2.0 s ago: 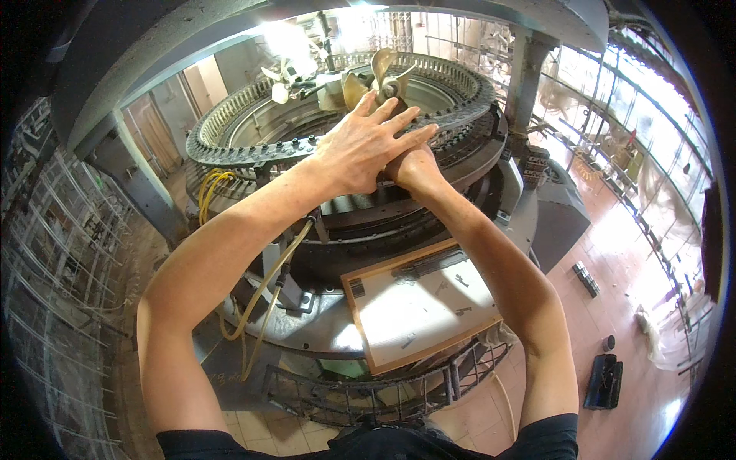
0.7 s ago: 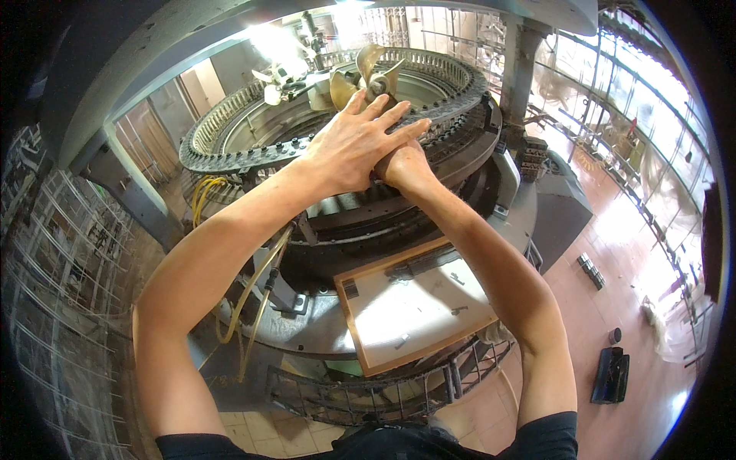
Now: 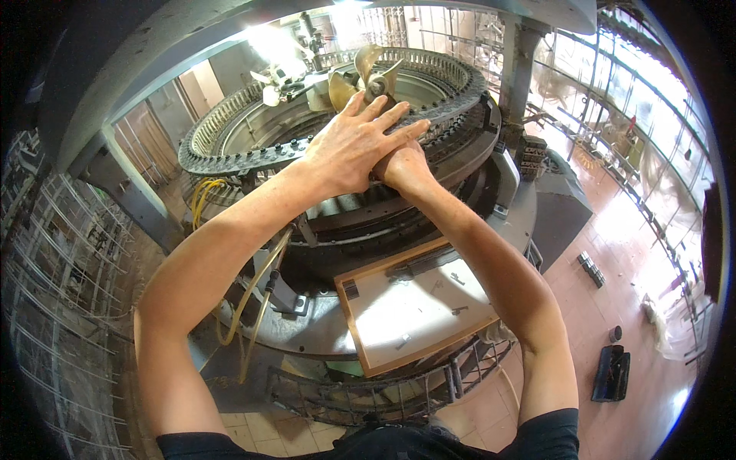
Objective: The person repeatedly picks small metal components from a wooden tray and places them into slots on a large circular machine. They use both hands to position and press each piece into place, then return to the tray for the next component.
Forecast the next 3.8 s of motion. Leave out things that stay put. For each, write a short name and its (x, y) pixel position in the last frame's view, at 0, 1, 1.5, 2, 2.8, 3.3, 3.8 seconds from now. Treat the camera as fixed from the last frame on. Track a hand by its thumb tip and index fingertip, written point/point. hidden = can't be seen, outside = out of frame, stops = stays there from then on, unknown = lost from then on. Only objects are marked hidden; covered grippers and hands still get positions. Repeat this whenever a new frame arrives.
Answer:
left hand: (368, 161)/(427, 121) (370, 159)/(430, 118) (375, 150)/(426, 105) (230, 284)/(163, 225) (324, 322)/(316, 306) (322, 316)/(314, 302) (325, 315)/(316, 301)
right hand: (361, 160)/(368, 137) (367, 153)/(371, 133) (388, 173)/(376, 168) (374, 186)/(368, 179) (370, 181)/(384, 191) (388, 177)/(383, 177) (373, 173)/(392, 179)

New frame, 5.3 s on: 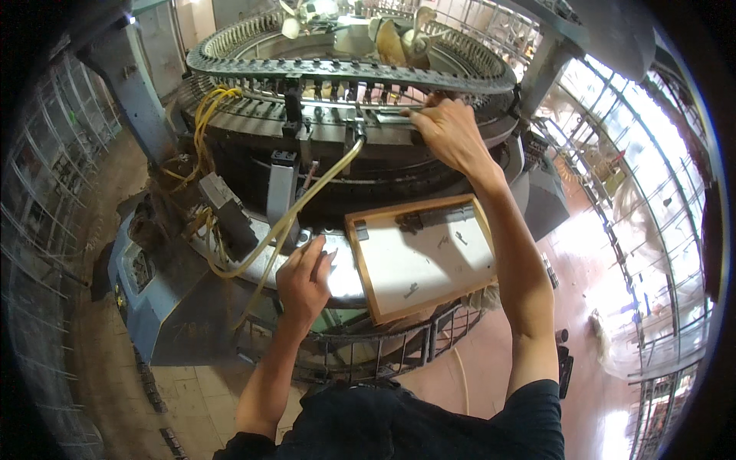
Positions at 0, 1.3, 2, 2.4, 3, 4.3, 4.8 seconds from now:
small stack of thin metal pieces: (361, 231) (366, 228) (379, 230) (388, 231) (422, 241) (439, 236) (440, 207)
left hand: (325, 257)/(322, 239) (388, 328)/(381, 284) (372, 280)/(363, 256) (379, 235)/(372, 222) (415, 250)/(407, 229) (433, 240)/(428, 234) (435, 218)/(425, 213)
right hand: (419, 117)/(433, 133) (369, 224)/(380, 224) (363, 233)/(368, 227) (389, 240)/(397, 240) (419, 243)/(414, 233) (441, 235)/(438, 228) (438, 214)/(434, 201)

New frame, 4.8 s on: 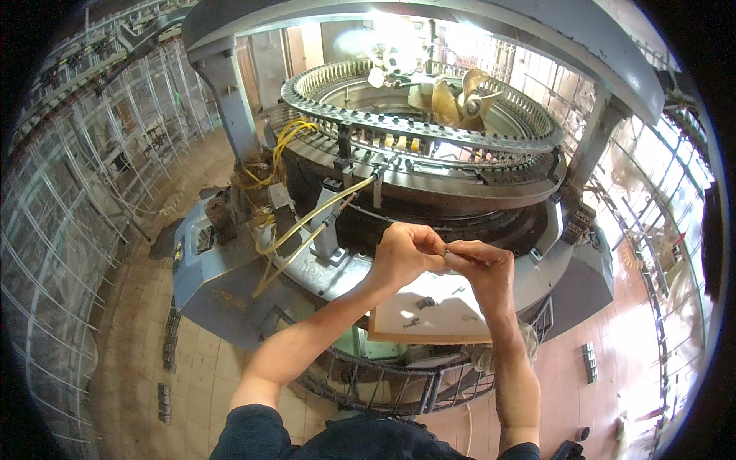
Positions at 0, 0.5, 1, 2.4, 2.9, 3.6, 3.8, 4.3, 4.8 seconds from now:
small stack of thin metal pieces: (446, 250) (449, 166) (448, 163) (444, 161) (444, 159) (448, 166) hidden hidden hidden
left hand: (448, 262)/(439, 256) (454, 184)/(451, 178) (434, 160)/(438, 158) (447, 173)/(442, 166) (446, 173)/(441, 167) (436, 162)/(443, 155) (441, 152)/(459, 139) (433, 144)/(483, 130) (434, 144)/(481, 131)
right hand: (447, 257)/(447, 246) (457, 175)/(450, 166) (451, 172)/(448, 164) (446, 164)/(443, 155) (448, 163)/(444, 154) (448, 169)/(447, 160) (445, 167)/(444, 161) (445, 162)/(448, 155) (445, 164)/(447, 153)

